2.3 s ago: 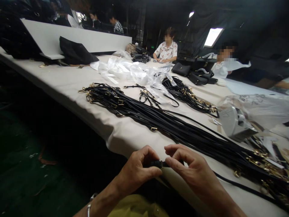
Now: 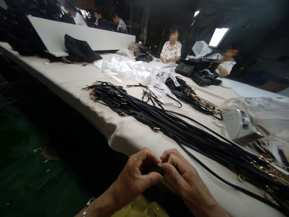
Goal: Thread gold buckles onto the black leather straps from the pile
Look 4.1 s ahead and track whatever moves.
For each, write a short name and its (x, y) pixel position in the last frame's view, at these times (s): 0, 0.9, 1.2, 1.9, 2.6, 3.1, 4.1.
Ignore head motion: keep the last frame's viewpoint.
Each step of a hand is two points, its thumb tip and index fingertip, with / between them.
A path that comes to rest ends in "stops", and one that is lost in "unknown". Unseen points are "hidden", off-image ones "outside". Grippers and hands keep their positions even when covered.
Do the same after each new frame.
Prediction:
long black leather strap: (154, 170) (153, 170) (167, 170) (167, 170) (155, 170) (154, 169) (150, 166)
short black strap with gold buckle: (160, 166) (158, 173) (160, 168) (161, 169) (175, 172) (174, 170) (171, 164)
left hand: (161, 177)/(158, 168) (156, 173)/(155, 167) (158, 173)/(157, 160) (160, 168)/(161, 171) (141, 163)/(139, 168) (163, 179)/(159, 174) (156, 176)/(159, 172)
right hand: (164, 163)/(167, 176) (160, 163)/(165, 175) (157, 175)/(157, 166) (164, 173)/(158, 166) (172, 175)/(173, 170) (172, 156)/(171, 159) (174, 171)/(171, 161)

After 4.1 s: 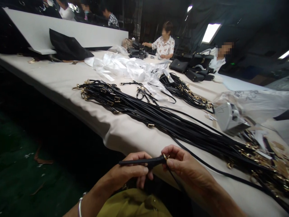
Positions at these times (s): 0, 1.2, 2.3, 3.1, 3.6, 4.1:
long black leather strap: (144, 162) (152, 158) (163, 177) (180, 151) (133, 145) (146, 106)
short black strap with gold buckle: (165, 159) (168, 165) (178, 172) (161, 158) (127, 121) (93, 115)
left hand: (150, 171)/(153, 167) (161, 164)/(160, 172) (177, 172)/(168, 181) (160, 154)/(157, 162) (125, 122)/(127, 129) (88, 112)/(95, 123)
right hand: (167, 164)/(164, 155) (174, 170)/(166, 166) (185, 173)/(180, 172) (183, 163)/(171, 158) unknown

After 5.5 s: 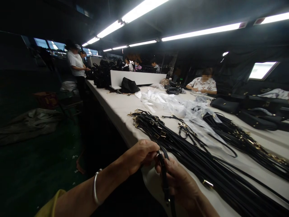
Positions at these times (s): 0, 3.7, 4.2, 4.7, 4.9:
long black leather strap: (164, 175) hidden hidden outside outside
short black strap with gold buckle: (159, 154) (122, 94) stops
short black strap with gold buckle: hidden (211, 135) (213, 131) (279, 188) outside
left hand: (159, 148)/(150, 156) (223, 163)/(229, 167) (209, 134)/(212, 136) (260, 171)/(269, 165) outside

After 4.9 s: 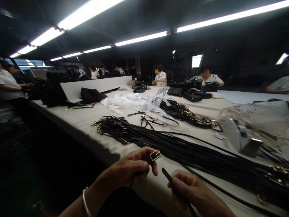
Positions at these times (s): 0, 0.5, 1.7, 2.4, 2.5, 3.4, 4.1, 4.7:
long black leather strap: (169, 178) (173, 210) (203, 197) (206, 200) (206, 201) (212, 205) (170, 196) (161, 204)
short black strap with gold buckle: (154, 157) (157, 202) (182, 203) (186, 204) (185, 203) (183, 200) (180, 205) (174, 199)
left hand: (151, 167)/(158, 158) (158, 197)/(162, 207) (183, 208)/outside (184, 209)/outside (184, 207)/outside (184, 208)/(180, 213) (188, 216)/(189, 214) (177, 203)/(178, 207)
right hand: (170, 177)/(170, 190) (173, 206)/outside (210, 185)/(198, 181) (195, 200)/(193, 202) (197, 200)/(193, 202) (198, 203)/(195, 203) (184, 192)/(177, 188) (159, 179)/(152, 177)

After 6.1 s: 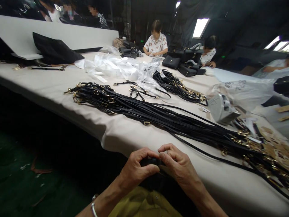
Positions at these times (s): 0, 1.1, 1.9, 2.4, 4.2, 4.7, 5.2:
long black leather strap: (153, 162) (155, 164) (148, 172) (147, 164) (110, 94) hidden hidden
short black strap with gold buckle: (160, 163) (156, 166) (146, 171) (142, 164) (87, 86) hidden hidden
white paper strip: hidden hidden hidden (149, 89) (149, 89) (153, 87) (149, 73)
left hand: (158, 168)/(160, 160) (152, 167)/(149, 160) (144, 173)/(138, 168) (145, 170)/(144, 167) (93, 88)/(92, 90) (143, 87)/(150, 84) (137, 65)/(135, 64)
right hand: (160, 153)/(168, 170) (153, 173)/(149, 164) (150, 168)/(152, 181) (147, 160)/(159, 176) unknown

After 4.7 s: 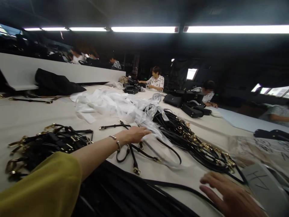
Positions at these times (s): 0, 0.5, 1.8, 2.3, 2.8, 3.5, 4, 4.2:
long black leather strap: hidden hidden (165, 186) outside hidden hidden hidden hidden
white paper strip: (156, 146) (149, 119) hidden hidden hidden hidden hidden hidden
short black strap with gold buckle: (134, 159) (134, 159) (134, 159) (134, 159) (134, 159) (133, 153) (170, 200) hidden
left hand: (140, 138)/(151, 133) (136, 106)/(134, 104) unknown
right hand: (204, 186)/(203, 183) (173, 156)/(172, 156) (256, 211)/(254, 212) unknown

